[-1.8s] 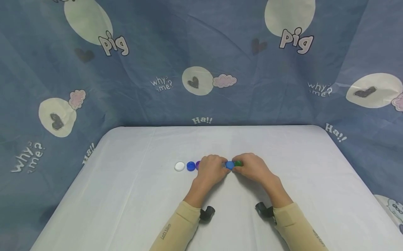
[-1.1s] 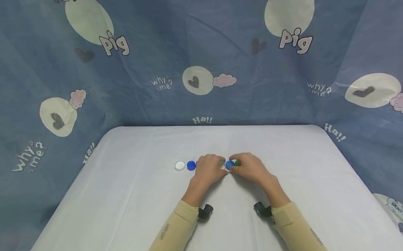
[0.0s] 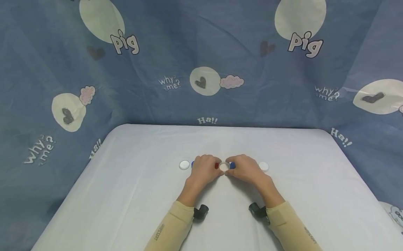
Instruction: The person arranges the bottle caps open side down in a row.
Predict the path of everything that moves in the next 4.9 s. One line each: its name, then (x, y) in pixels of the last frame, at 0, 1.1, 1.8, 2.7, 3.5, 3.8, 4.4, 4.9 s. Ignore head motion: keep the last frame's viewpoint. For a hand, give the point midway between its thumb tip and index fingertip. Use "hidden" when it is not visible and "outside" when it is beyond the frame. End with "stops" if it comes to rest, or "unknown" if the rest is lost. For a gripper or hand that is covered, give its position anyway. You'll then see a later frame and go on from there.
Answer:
right hand: (219, 168) (220, 164) (221, 159) (222, 160) (220, 161) stops

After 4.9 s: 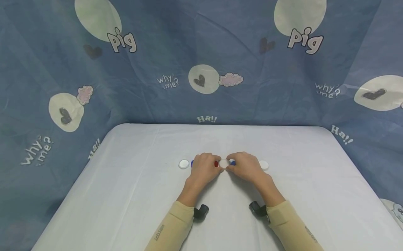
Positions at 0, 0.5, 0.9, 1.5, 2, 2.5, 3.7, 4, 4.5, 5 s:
left hand: (216, 164) (215, 163) (215, 163) (207, 164) stops
right hand: (221, 163) (221, 162) (220, 162) (213, 163) (209, 165) (208, 162) (210, 160) stops

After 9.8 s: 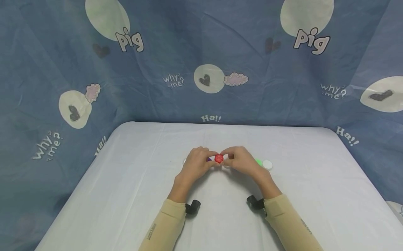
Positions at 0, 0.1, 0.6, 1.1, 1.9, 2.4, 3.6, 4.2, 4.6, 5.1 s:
left hand: (213, 160) (213, 160) (211, 160) (211, 162) (211, 163) (206, 162) (201, 161) stops
right hand: (214, 159) (214, 159) (215, 160) (214, 161) (215, 162) (211, 161) (203, 161) (203, 161) stops

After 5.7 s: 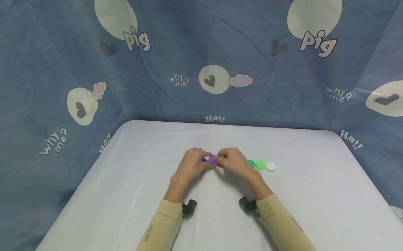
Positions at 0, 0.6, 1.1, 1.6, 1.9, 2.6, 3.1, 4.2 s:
left hand: (206, 160) (206, 160) (206, 162) (206, 162) (206, 162) (204, 162) (199, 161) (195, 161)
right hand: (209, 160) (209, 162) (209, 160) (208, 161) (209, 163) (207, 163) (204, 161) (196, 161)

